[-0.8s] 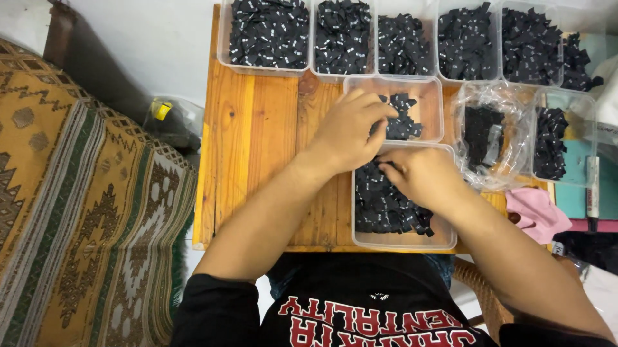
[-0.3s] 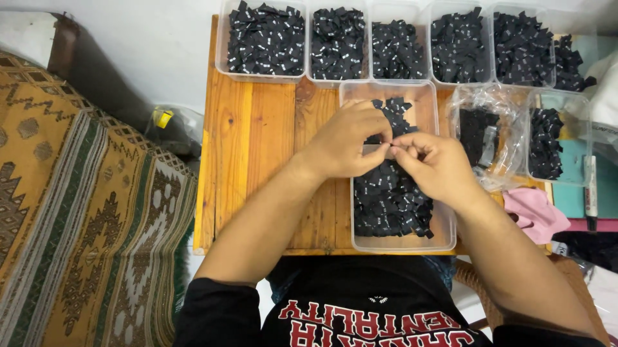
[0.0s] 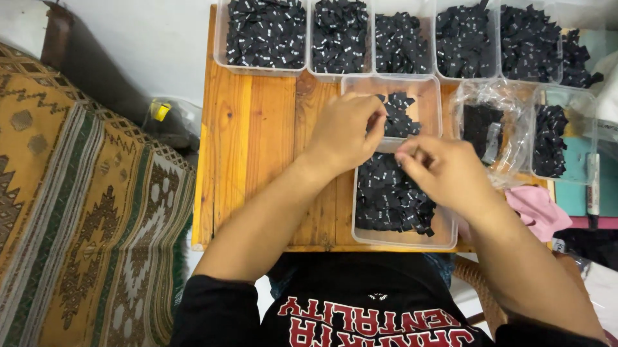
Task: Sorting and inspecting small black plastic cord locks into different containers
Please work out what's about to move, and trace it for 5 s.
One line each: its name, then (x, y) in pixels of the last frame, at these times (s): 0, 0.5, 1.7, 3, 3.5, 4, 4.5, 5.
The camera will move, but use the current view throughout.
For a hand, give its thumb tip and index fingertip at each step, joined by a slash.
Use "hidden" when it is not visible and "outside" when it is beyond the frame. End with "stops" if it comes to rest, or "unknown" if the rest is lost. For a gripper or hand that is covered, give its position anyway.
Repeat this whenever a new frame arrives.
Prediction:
left hand: (383, 121)/(382, 121) (381, 117)/(388, 110) (388, 151)/(383, 149) (386, 128)/(389, 117) (396, 153)/(390, 151) (396, 160)/(389, 158) (398, 152)/(385, 155) (402, 158)/(392, 155)
right hand: (401, 157)/(399, 149) (394, 181)/(395, 175) (402, 175)/(400, 169) (403, 179)/(405, 171) (405, 171)/(401, 164) (407, 172)/(401, 165) (406, 175)/(403, 172) (409, 167)/(407, 170)

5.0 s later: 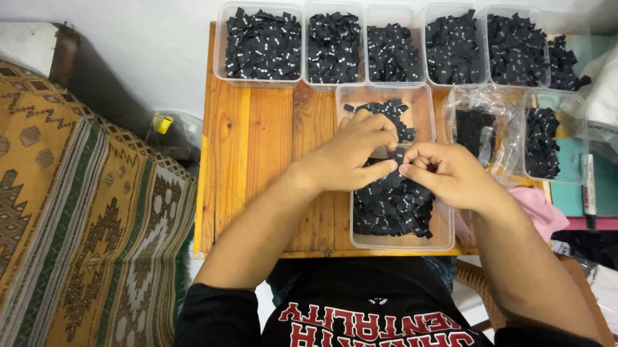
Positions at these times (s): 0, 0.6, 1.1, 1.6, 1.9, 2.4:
left hand: (397, 161)/(387, 158) (385, 136)/(385, 128) (393, 148)/(386, 149) (382, 123)/(388, 104) (398, 166)/(411, 136) (392, 160)/(411, 132)
right hand: (404, 170)/(402, 173) (404, 170)/(402, 169) (400, 170)/(398, 169) (401, 166)/(398, 165) (403, 159)/(402, 158) (404, 157)/(402, 149)

